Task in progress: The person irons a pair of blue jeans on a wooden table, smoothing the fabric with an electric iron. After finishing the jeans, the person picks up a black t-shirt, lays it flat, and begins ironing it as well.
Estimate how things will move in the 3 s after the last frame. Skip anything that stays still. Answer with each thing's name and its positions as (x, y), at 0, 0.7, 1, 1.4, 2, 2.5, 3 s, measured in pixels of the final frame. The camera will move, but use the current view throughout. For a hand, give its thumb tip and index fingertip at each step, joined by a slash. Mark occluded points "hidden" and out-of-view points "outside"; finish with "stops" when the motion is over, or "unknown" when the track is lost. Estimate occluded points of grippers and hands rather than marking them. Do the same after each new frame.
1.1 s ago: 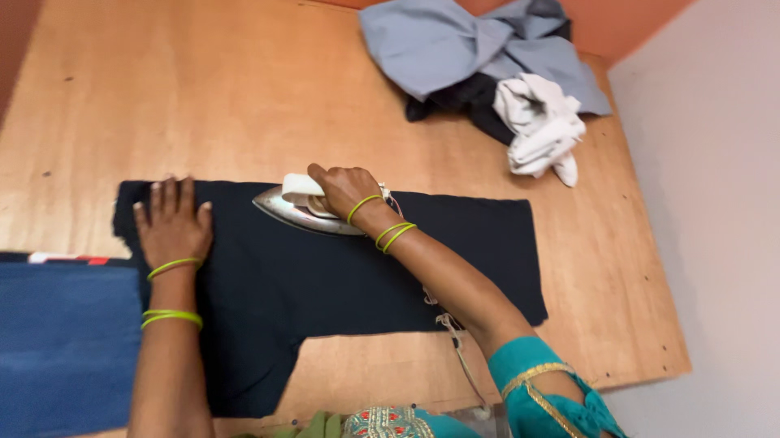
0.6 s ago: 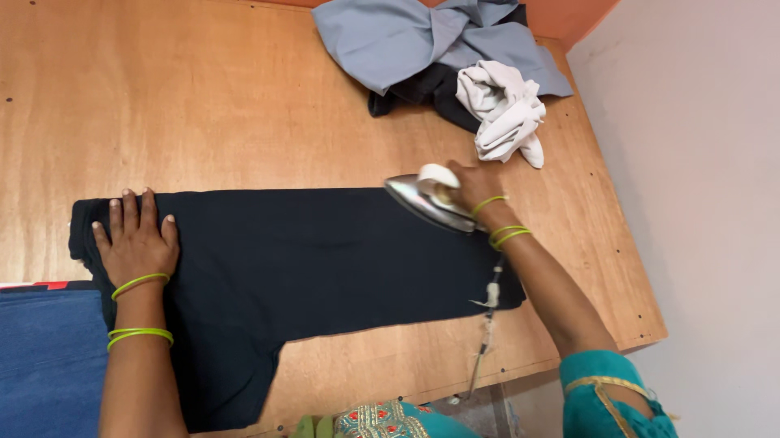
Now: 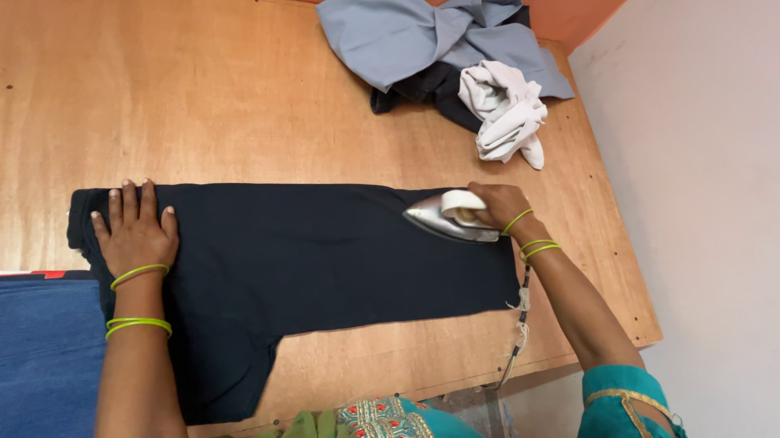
electric iron with white handle: (458, 217) (362, 228) (310, 233) (255, 252) (289, 283) (398, 271) (434, 284)
black t-shirt: (283, 263) (283, 263) (283, 263) (283, 263) (283, 263) (267, 258) (269, 266)
left hand: (169, 209)/(145, 181) (161, 209)/(135, 179) (158, 211)/(131, 181) (154, 222)/(125, 192) (122, 410)/(56, 421) (126, 416)/(55, 433) outside
right hand: (469, 206)/(470, 193) (372, 218)/(373, 201) (314, 223)/(323, 206) (264, 235)/(265, 220) (297, 267)/(294, 252) (409, 258)/(407, 244) (442, 274)/(443, 257)

